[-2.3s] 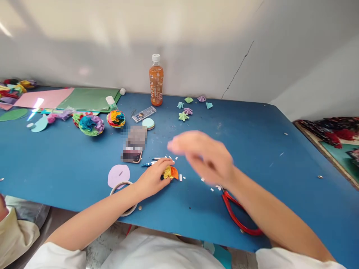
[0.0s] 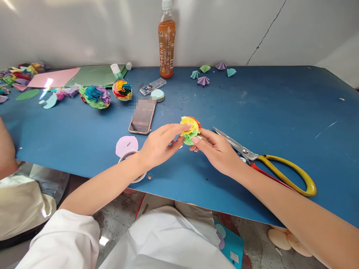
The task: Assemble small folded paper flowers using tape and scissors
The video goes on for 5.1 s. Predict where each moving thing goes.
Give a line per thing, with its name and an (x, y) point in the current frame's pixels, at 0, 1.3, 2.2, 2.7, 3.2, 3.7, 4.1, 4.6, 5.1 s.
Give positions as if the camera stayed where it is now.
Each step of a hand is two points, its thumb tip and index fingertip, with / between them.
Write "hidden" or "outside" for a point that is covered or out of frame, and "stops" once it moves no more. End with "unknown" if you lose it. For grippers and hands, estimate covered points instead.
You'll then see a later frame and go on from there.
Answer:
yellow and orange paper flower: (190, 124) (192, 133) (189, 130) (190, 130) (190, 133) (187, 135) (187, 139) (188, 141) (196, 142)
light green folded paper flower: (191, 138) (195, 148) (188, 142) (190, 143) (189, 145) (186, 146) (187, 149) (188, 151) (194, 143)
left hand: (180, 135)/(190, 129) (189, 144)/(194, 140) (181, 139)/(186, 139) (182, 140)/(186, 139) (182, 142)/(188, 141) (181, 141)/(183, 136) (183, 146)/(185, 141) (184, 147)/(187, 143) (191, 147)/(190, 138)
right hand: (190, 137)/(184, 138) (194, 144)/(191, 147) (198, 143)/(193, 142) (197, 140)/(196, 140) (198, 142)/(198, 143) (197, 144)/(190, 142) (191, 144)/(190, 148) (196, 144)/(193, 150) (198, 140)/(200, 148)

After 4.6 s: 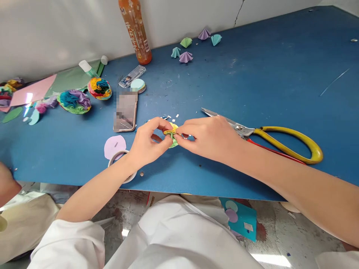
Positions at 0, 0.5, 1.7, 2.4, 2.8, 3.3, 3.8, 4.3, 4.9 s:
yellow and orange paper flower: (172, 129) (180, 128) (177, 113) (174, 126) (172, 130) (175, 125) (172, 124) (176, 119) (176, 115)
light green folded paper flower: (173, 140) (177, 129) (178, 128) (175, 139) (175, 142) (181, 136) (176, 137) (175, 131) (177, 127)
left hand: (168, 136)/(171, 131) (174, 135)/(170, 125) (160, 118)/(161, 116) (164, 123)/(166, 122) (165, 120)/(167, 118) (169, 132)/(167, 124) (167, 126)/(166, 119) (170, 132)/(174, 124) (170, 131)/(171, 127)
right hand: (180, 131)/(180, 137) (183, 126)/(187, 133) (186, 121)/(190, 124) (185, 129)/(186, 134) (186, 132)/(180, 133) (188, 128)/(181, 130) (182, 126)/(181, 131) (176, 126)/(182, 129) (181, 121)/(185, 125)

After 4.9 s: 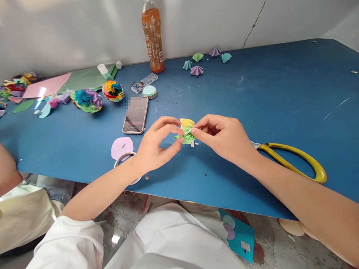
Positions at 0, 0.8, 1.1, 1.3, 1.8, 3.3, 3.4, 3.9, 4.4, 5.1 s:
yellow and orange paper flower: (187, 124) (192, 118) (186, 122) (186, 124) (194, 138) (187, 135) stops
light green folded paper flower: (187, 135) (190, 129) (186, 133) (184, 136) (184, 134) (202, 162) stops
white tape roll: (128, 168) (128, 168) (128, 168) (128, 168) (128, 168) (139, 189) (147, 207) (159, 214) (169, 248) outside
left hand: (182, 139)/(184, 135) (176, 132)/(180, 129) (180, 131)/(179, 126) (186, 142)/(181, 130) (184, 143)/(181, 131) (131, 223)/(134, 214) (140, 259)/(139, 252) (171, 247)/(171, 258) (175, 255)/(172, 252) outside/(187, 260)
right hand: (192, 130)/(195, 134) (195, 122)/(199, 127) (190, 128)/(194, 130) (186, 131)/(191, 133) (187, 128)/(187, 127) (231, 209)/(225, 199) (198, 234)/(191, 219) (186, 255)/(183, 251) (208, 264)/outside outside

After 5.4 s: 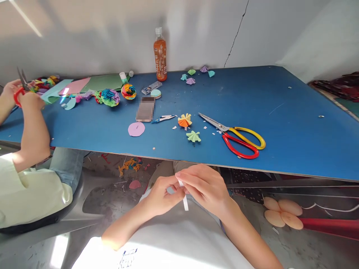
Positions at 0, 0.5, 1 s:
white tape roll: (183, 193) (177, 178) (180, 172)
left hand: (186, 188)/(187, 194) (182, 187)/(181, 166) (184, 186)/(183, 168)
right hand: (187, 175)/(176, 176) (187, 179)/(178, 179) (194, 167)/(188, 167)

